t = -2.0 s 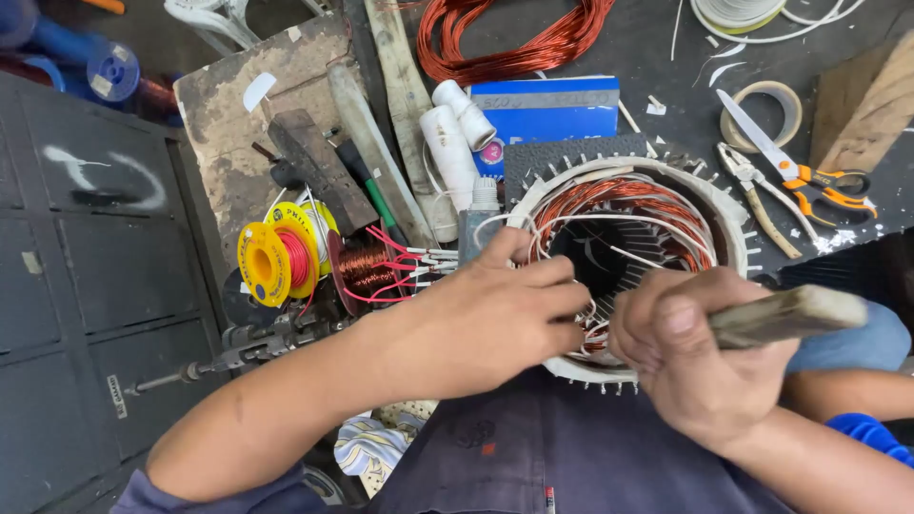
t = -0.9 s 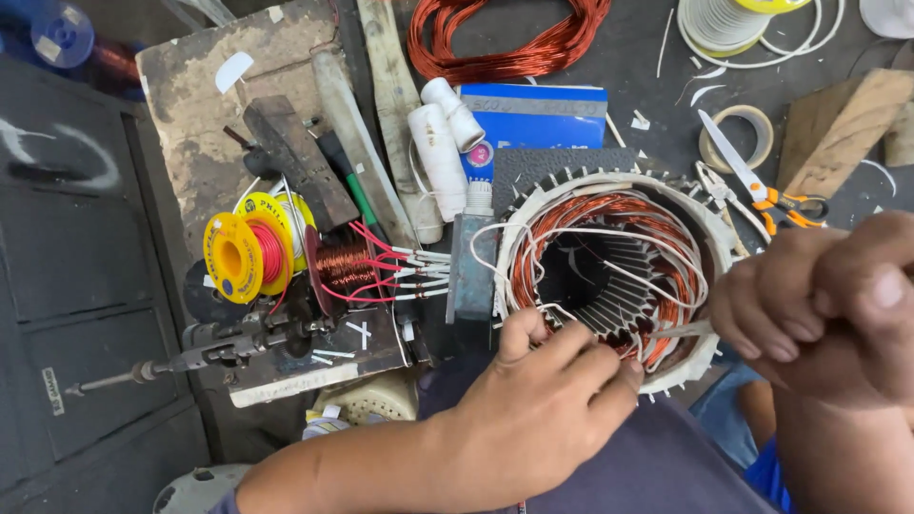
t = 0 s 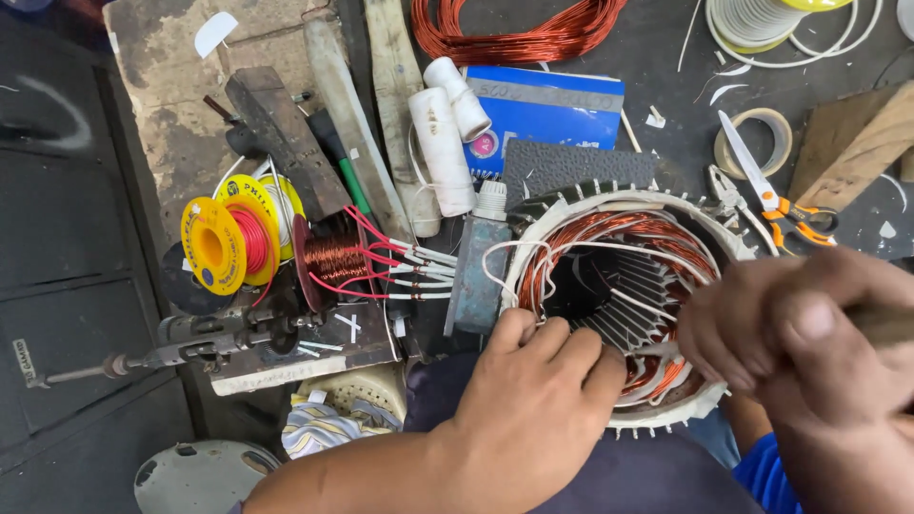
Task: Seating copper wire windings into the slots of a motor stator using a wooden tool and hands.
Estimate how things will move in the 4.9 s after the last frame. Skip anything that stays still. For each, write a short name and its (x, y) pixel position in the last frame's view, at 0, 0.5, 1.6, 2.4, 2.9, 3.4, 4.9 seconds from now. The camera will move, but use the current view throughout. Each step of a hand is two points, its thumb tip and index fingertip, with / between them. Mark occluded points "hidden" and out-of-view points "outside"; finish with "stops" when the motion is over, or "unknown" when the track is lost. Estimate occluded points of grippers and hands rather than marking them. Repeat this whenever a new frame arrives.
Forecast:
flat wooden stick tool: (871, 326) (804, 297) (800, 206) (829, 343) (863, 296) (784, 247) (791, 494)
left hand: (595, 377)/(603, 367) (602, 385)/(626, 364) (605, 412)/(601, 420) (584, 392)/(590, 399) (579, 391)/(582, 398) (577, 398)/(580, 401) (557, 400)/(569, 403)
right hand: (799, 316)/(785, 344) (723, 336)/(759, 342) (720, 209)/(723, 281) (724, 356)/(741, 372) (806, 321)/(808, 344) (691, 261)/(722, 309) (656, 448)/(663, 468)

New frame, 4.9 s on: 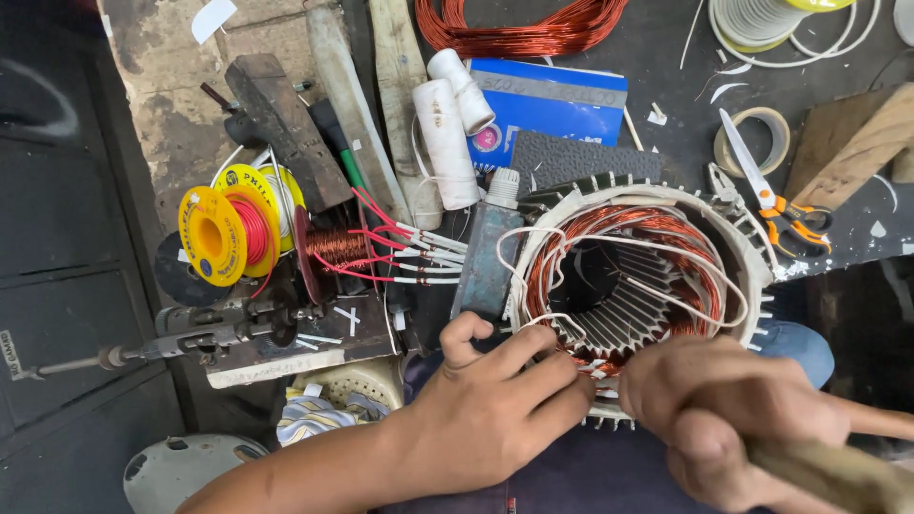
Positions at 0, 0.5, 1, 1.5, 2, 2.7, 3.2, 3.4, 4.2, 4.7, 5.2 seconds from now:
flat wooden stick tool: (807, 471) (860, 460) outside (671, 407) (871, 265) (670, 365) (806, 393) (797, 406) (766, 504) (781, 431) outside
motor stator with copper windings: (634, 297) (635, 303) (637, 304) (640, 304) (640, 296) (639, 293) (644, 297) (641, 297) (635, 296) (643, 304) (645, 312)
left hand: (568, 385)/(578, 388) (575, 375)/(566, 384) (552, 382)/(557, 381) (549, 387)/(551, 399) (584, 390)/(576, 401) (571, 386)/(553, 395) (561, 376)/(544, 367) (565, 391)/(541, 363) (558, 403)/(555, 341) (571, 407)/(547, 380) (603, 420)/(559, 402)
right hand: (675, 427)/(675, 450) (775, 441)/(731, 453) (704, 488)/(670, 476) (888, 414)/(833, 459) (800, 266)/(801, 311) (823, 374)/(818, 405) (740, 411)/(715, 418) (729, 430)/(706, 425) (714, 401)/(785, 436) outside (870, 508)/(862, 483)

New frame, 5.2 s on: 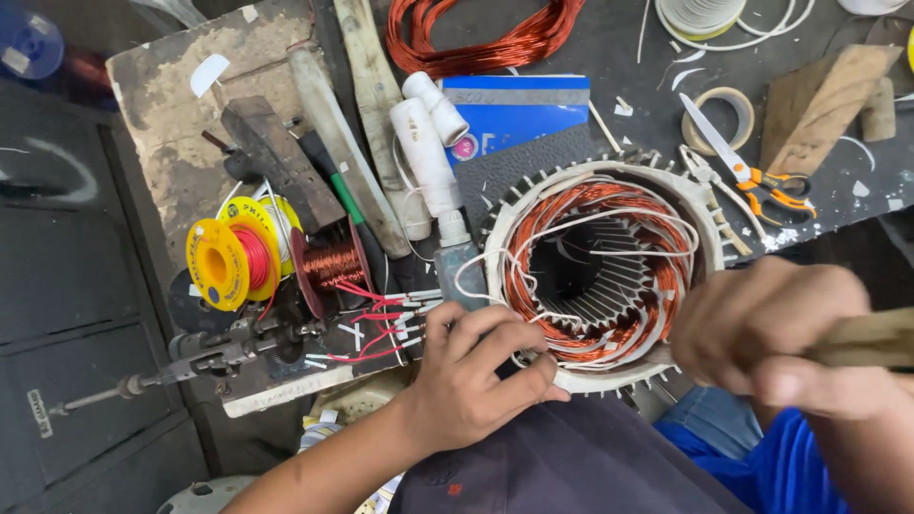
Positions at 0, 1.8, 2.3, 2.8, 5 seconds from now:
flat wooden stick tool: (857, 343) (769, 443) (742, 416) (836, 430) (781, 355)
motor stator with copper windings: (604, 276) (600, 277) (605, 277) (608, 295) (607, 287)
left hand: (579, 381)/(537, 371) (583, 393)/(571, 370) (591, 397)/(551, 375) (609, 418)/(582, 336) (589, 401)/(566, 309)
right hand: (773, 388)/(793, 387) (682, 408)/(672, 421) outside/(893, 507) outside outside

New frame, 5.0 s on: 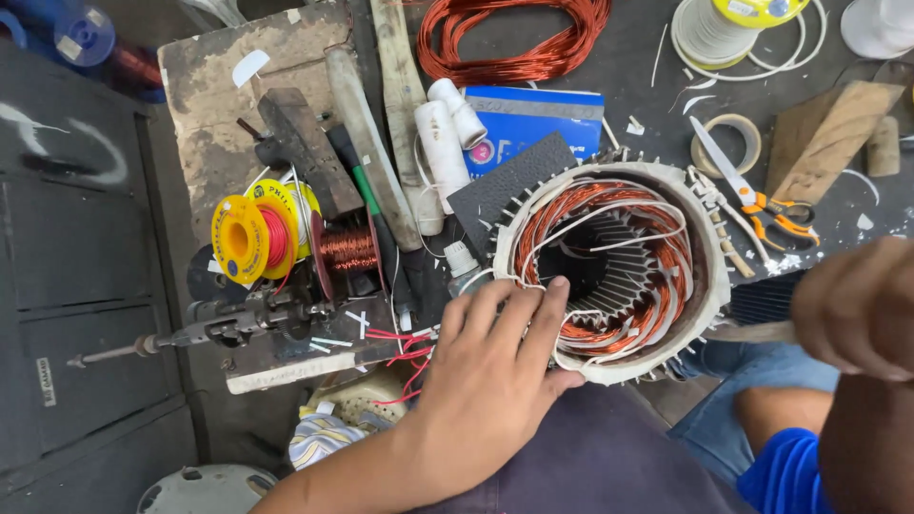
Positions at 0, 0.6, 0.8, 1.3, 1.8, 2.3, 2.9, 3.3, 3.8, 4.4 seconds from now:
flat wooden stick tool: (764, 333) (833, 309) (796, 277) (829, 304) (809, 334) (739, 394) (841, 243) (737, 175) (734, 175) (702, 169)
motor stator with copper windings: (608, 271) (613, 265) (611, 263) (614, 265) (616, 267) (618, 259) (614, 258) (607, 253) (611, 254) (613, 261)
left hand: (585, 380)/(568, 289) (532, 331)/(589, 316) (532, 335)/(595, 327) (535, 350)/(544, 362) (550, 359)/(551, 369) (561, 334)/(578, 329) (581, 332)/(591, 330) (585, 333)/(570, 345) (595, 339)/(575, 346) (584, 352)/(578, 352)
right hand: outside (752, 329)/(758, 350) (705, 289)/(726, 323) (753, 299)/(754, 337) (719, 333)/(724, 358) (651, 365)/(645, 386) (786, 240)/(781, 297) (670, 201)/(693, 245) (675, 209)/(690, 247) (644, 191)/(666, 238)

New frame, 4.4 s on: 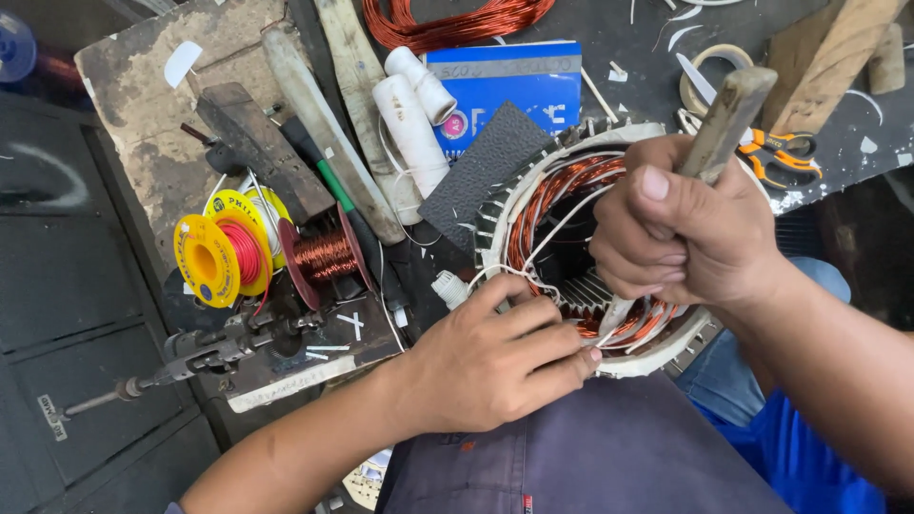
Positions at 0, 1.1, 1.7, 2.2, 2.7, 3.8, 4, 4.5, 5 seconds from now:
flat wooden stick tool: (711, 150) (824, 223) (813, 378) (662, 291) (786, 194) (706, 147) (699, 146) (728, 135) (774, 237)
motor stator with copper windings: (611, 254) (606, 243) (603, 239) (601, 242) (591, 237) (585, 238) (583, 234) (587, 237) (594, 234)
left hand: (590, 362)/(584, 359) (569, 321)/(571, 326) (556, 319)/(551, 334) (554, 315)/(542, 342) (561, 315)/(568, 320) (562, 322)/(554, 330) (556, 326)/(537, 341) (584, 333)/(576, 355) (565, 320)/(571, 324)
right hand: (643, 185)/(672, 231) (731, 240)/(739, 282) (706, 349)/(711, 375) (836, 216)/(818, 264) (707, 239)/(737, 264) (618, 213)/(675, 228) (616, 201)/(670, 225) (637, 183)/(683, 228) (668, 241)/(704, 282)

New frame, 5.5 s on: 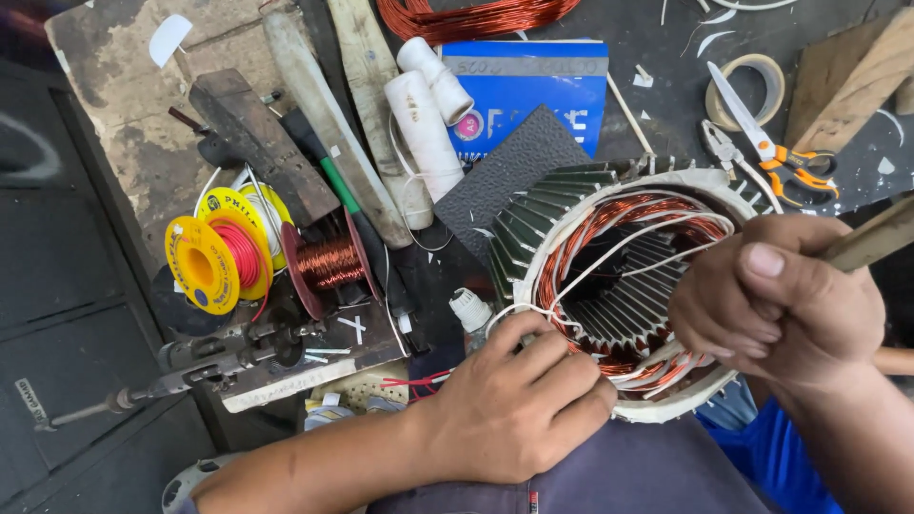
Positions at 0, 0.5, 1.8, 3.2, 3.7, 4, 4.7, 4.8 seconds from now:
flat wooden stick tool: (864, 246) (871, 259) (795, 512) (870, 364) (903, 391) (882, 409) outside outside
motor stator with copper windings: (631, 288) (636, 290) (636, 295) (638, 293) (647, 299) (646, 301) (641, 311) (647, 313)
left hand: (602, 386)/(599, 388) (602, 374)/(594, 376) (597, 385)/(584, 392) (589, 381)/(585, 390) (582, 391)/(579, 384) (577, 391)/(567, 395) (580, 425)/(557, 384) (582, 430)/(556, 384)
right hand: (753, 261)/(784, 313) (764, 272)/(786, 326) (668, 465)/(709, 458) (765, 349)/(775, 387) (788, 362)/(794, 401) (766, 383)/(762, 417) (750, 487)/(718, 477) (759, 475)/(716, 475)

